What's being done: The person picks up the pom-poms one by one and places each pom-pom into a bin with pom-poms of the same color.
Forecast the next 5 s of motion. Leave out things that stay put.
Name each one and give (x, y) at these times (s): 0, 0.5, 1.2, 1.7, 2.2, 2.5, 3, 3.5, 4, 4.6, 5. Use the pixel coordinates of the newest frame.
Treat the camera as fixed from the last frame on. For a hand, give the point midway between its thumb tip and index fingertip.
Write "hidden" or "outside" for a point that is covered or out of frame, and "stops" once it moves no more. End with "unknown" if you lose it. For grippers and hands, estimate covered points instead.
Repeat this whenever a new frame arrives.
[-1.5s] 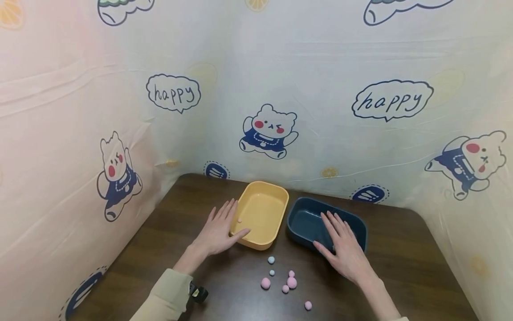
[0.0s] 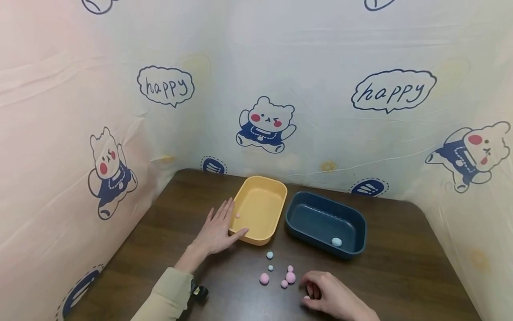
small pink pom-pom: (307, 298) (305, 300) (294, 264) (289, 242) (280, 230) (272, 226) (234, 222) stops
right hand: (292, 297) (293, 304) (284, 267) (278, 245) (270, 233) (263, 228) (260, 228) (265, 235) (269, 247) (259, 266) (255, 275)

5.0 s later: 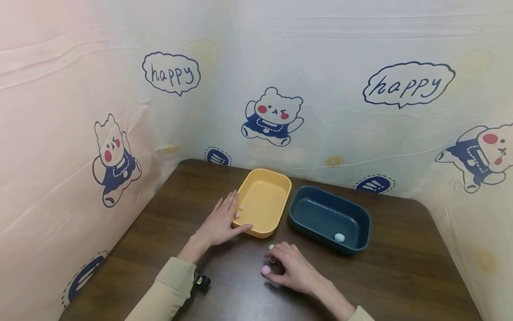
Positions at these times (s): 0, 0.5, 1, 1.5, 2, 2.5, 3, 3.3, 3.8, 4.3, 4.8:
large pink pom-pom: (266, 270) (266, 270) (265, 271) (267, 263) (268, 256) (269, 249) (270, 241) (270, 234) (269, 226) (268, 219) (258, 210)
right hand: (257, 268) (256, 273) (256, 275) (258, 267) (258, 260) (259, 253) (259, 245) (259, 239) (259, 231) (258, 223) (259, 223)

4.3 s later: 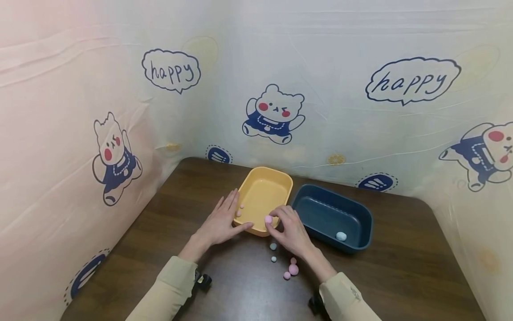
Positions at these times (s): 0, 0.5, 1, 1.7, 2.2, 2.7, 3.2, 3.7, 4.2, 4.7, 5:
large pink pom-pom: (269, 219) (255, 210) stops
small pink pom-pom: (287, 276) (287, 276) (287, 276) (287, 276) (287, 276) (287, 276) (287, 276) (287, 274) (286, 271) (284, 265) (284, 259)
right hand: (259, 222) (260, 222) (266, 227) (268, 240) (271, 255) (276, 267) (277, 272) (277, 274) (278, 274) (276, 267) (275, 261)

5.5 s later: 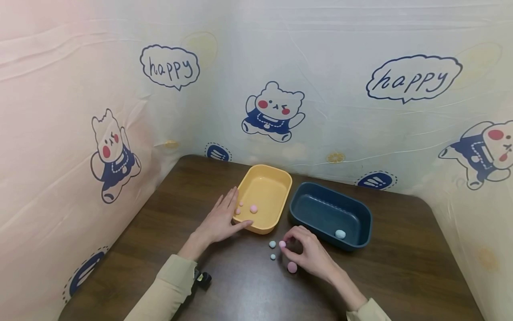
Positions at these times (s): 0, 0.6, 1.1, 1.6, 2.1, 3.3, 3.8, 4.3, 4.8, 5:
small pink pom-pom: (282, 243) (279, 229) (275, 217) (272, 214) (271, 214) (271, 220) stops
right hand: (274, 247) (271, 233) (266, 221) (263, 217) (263, 217) (276, 236) (280, 245) (285, 251) (287, 258) (287, 258)

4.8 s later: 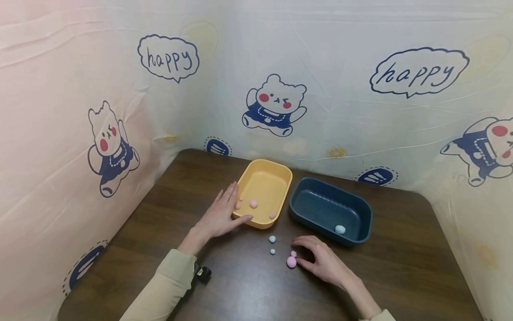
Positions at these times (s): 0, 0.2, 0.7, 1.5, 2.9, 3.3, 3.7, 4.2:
small pink pom-pom: (293, 254) (293, 254) (293, 255) (295, 240) (282, 202) (277, 201) (276, 201) (273, 183)
right hand: (287, 253) (287, 254) (284, 257) (287, 243) (275, 204) (269, 203) (268, 202) (269, 212)

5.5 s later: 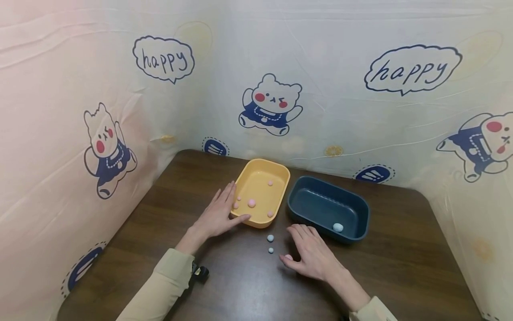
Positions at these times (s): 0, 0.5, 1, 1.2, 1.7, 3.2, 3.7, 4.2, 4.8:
large pink pom-pom: (288, 258) (288, 258) (288, 258) (288, 258) (288, 260) (286, 237) (285, 220) (279, 205) (273, 194)
right hand: (276, 243) (277, 254) (278, 262) (279, 262) (280, 262) (278, 241) (276, 224) (270, 207) (265, 197)

